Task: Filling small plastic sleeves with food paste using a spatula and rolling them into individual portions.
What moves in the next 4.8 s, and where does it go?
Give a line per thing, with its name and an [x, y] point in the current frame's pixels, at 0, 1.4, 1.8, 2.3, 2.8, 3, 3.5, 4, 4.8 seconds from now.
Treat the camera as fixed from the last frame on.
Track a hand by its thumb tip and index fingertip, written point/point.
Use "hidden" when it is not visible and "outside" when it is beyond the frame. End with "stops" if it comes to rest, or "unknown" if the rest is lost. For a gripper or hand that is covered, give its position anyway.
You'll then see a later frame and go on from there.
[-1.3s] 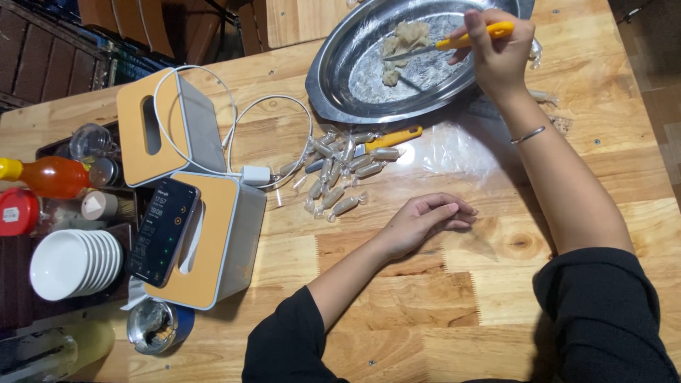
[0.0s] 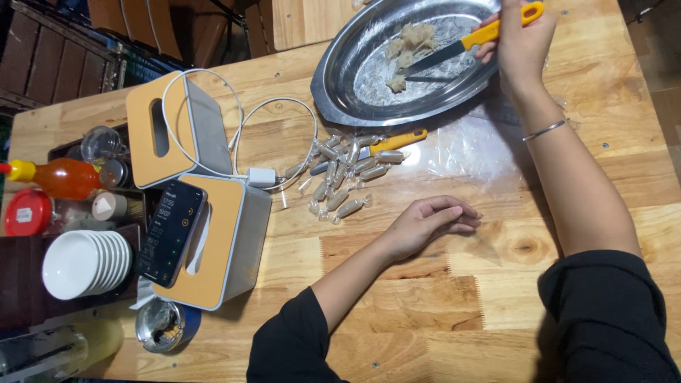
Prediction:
yellow-handled knife: [470, 41] [462, 48] [459, 56] [477, 63] [468, 59] [476, 52] [464, 68] [468, 55] [465, 62]
left hand: [459, 210]/[472, 215] [456, 205]/[470, 206] [455, 205]/[469, 206] [452, 204]/[468, 204] [455, 207]/[471, 207] [456, 206]/[471, 208] [433, 176]/[453, 167] [437, 178]/[458, 173] [437, 179]/[457, 173]
right hand: outside/[486, 25] [508, 19]/[489, 36] [501, 22]/[482, 46] [521, 19]/[503, 47] [517, 20]/[495, 46] [529, 17]/[503, 43] [511, 29]/[489, 53] [522, 26]/[494, 47] [509, 23]/[488, 51]

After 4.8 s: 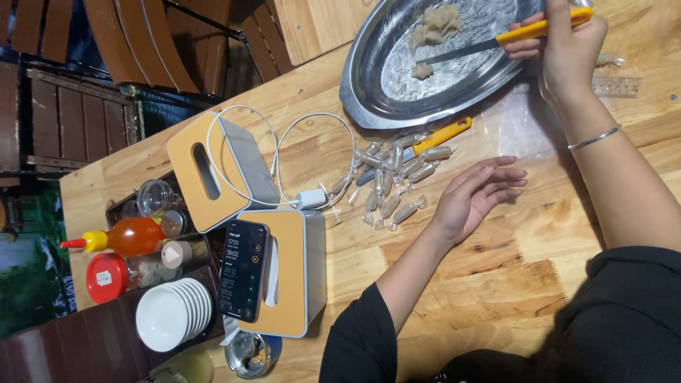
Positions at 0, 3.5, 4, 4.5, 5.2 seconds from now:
yellow-handled knife: [502, 40] hidden hidden outside [515, 38]

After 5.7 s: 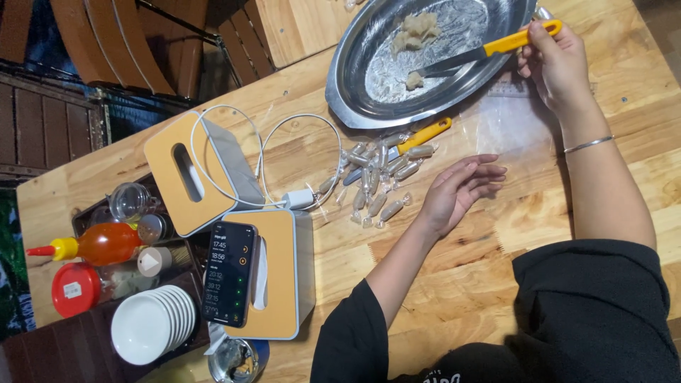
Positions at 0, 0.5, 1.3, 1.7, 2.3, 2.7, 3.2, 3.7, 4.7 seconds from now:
yellow-handled knife: [488, 50] [479, 63] [489, 43] [574, 79] [589, 132] [594, 139] [588, 146] [602, 133] [619, 137]
small portion of beige paste: [414, 80] [410, 96] [412, 56] [491, 112] [519, 155] [525, 165] [513, 180] [529, 155] [544, 169]
small clear plastic wrapper: hidden hidden hidden hidden hidden [491, 192] [473, 184] [475, 174] [485, 179]
left hand: [475, 165]/[494, 157] [475, 164]/[494, 156] [477, 165]/[492, 154] [501, 192]/[500, 180] [488, 186]/[493, 170] [467, 185]/[490, 163] [465, 185]/[486, 156] [487, 183]/[480, 177] [475, 177]/[471, 175]
right hand: [531, 25]/[527, 30] [517, 34]/[515, 44] [536, 20]/[535, 32] [643, 53]/[644, 63] [655, 113]/[651, 118] [657, 115]/[654, 123] [648, 116]/[644, 123] [669, 108]/[658, 116] outside/[670, 117]

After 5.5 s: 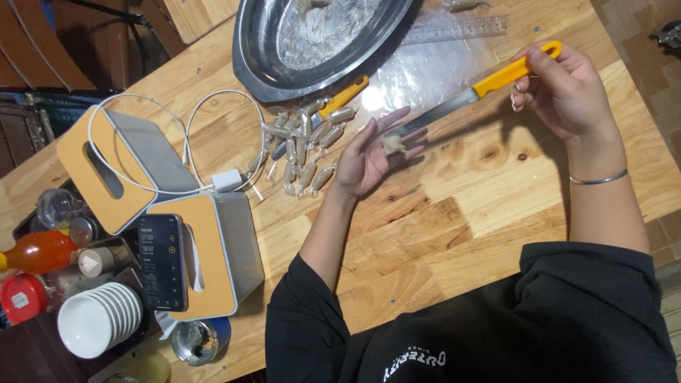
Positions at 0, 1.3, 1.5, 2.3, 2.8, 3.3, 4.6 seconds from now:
yellow-handled knife: [476, 91] [483, 95] [486, 92] [485, 99] [487, 93] [495, 100] [476, 95]
left hand: [374, 121]/[408, 109] [375, 119]/[408, 111] [375, 120]/[408, 113] [373, 120]/[404, 113] [372, 120]/[402, 111] [375, 121]/[407, 111] [410, 153]/[404, 100]
right hand: [530, 54]/[516, 60] [531, 55]/[524, 68] [536, 51]/[531, 63] [545, 79]/[530, 80] [548, 67]/[537, 68] [561, 64]/[545, 71] [531, 61]/[519, 68]

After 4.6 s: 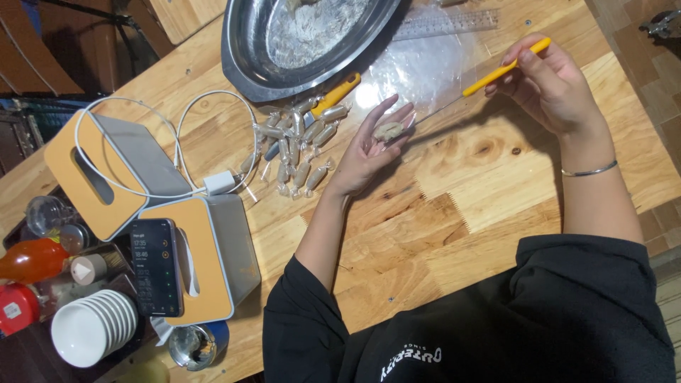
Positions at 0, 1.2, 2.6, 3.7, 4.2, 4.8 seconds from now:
yellow-handled knife: [468, 91] [474, 90] [362, 28] stops
small portion of beige paste: [388, 131] [383, 124] [372, 132] [401, 124] [397, 129] [396, 128]
left hand: [404, 152]/[396, 98] [363, 115]/[381, 92] [358, 118]/[390, 127] [391, 136]/[401, 119] [404, 144]/[404, 127] [404, 139]/[398, 119]
right hand: [523, 56]/[511, 63] [540, 59]/[527, 68] [422, 93]/[421, 68] [418, 123]/[412, 134] [417, 134]/[416, 144] [411, 142]/[408, 127]

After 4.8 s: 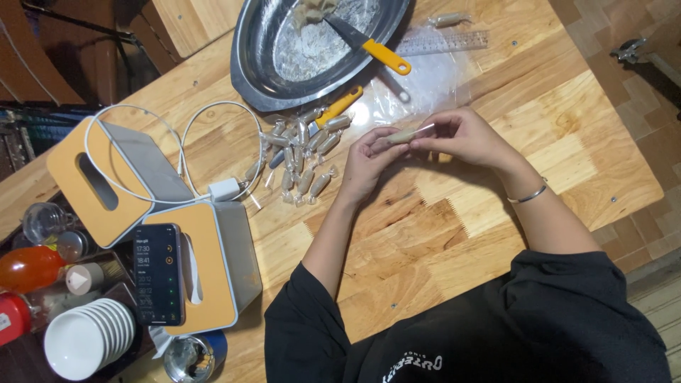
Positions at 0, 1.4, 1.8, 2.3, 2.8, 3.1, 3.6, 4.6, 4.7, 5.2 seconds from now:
left hand: [408, 148]/[401, 129] [401, 139]/[386, 117] [405, 153]/[393, 131] [408, 148]/[385, 120] [409, 149]/[390, 118] [409, 147]/[393, 116] [401, 146]/[387, 119] [395, 142]/[380, 113] [394, 142]/[379, 113] [390, 138]/[375, 112]

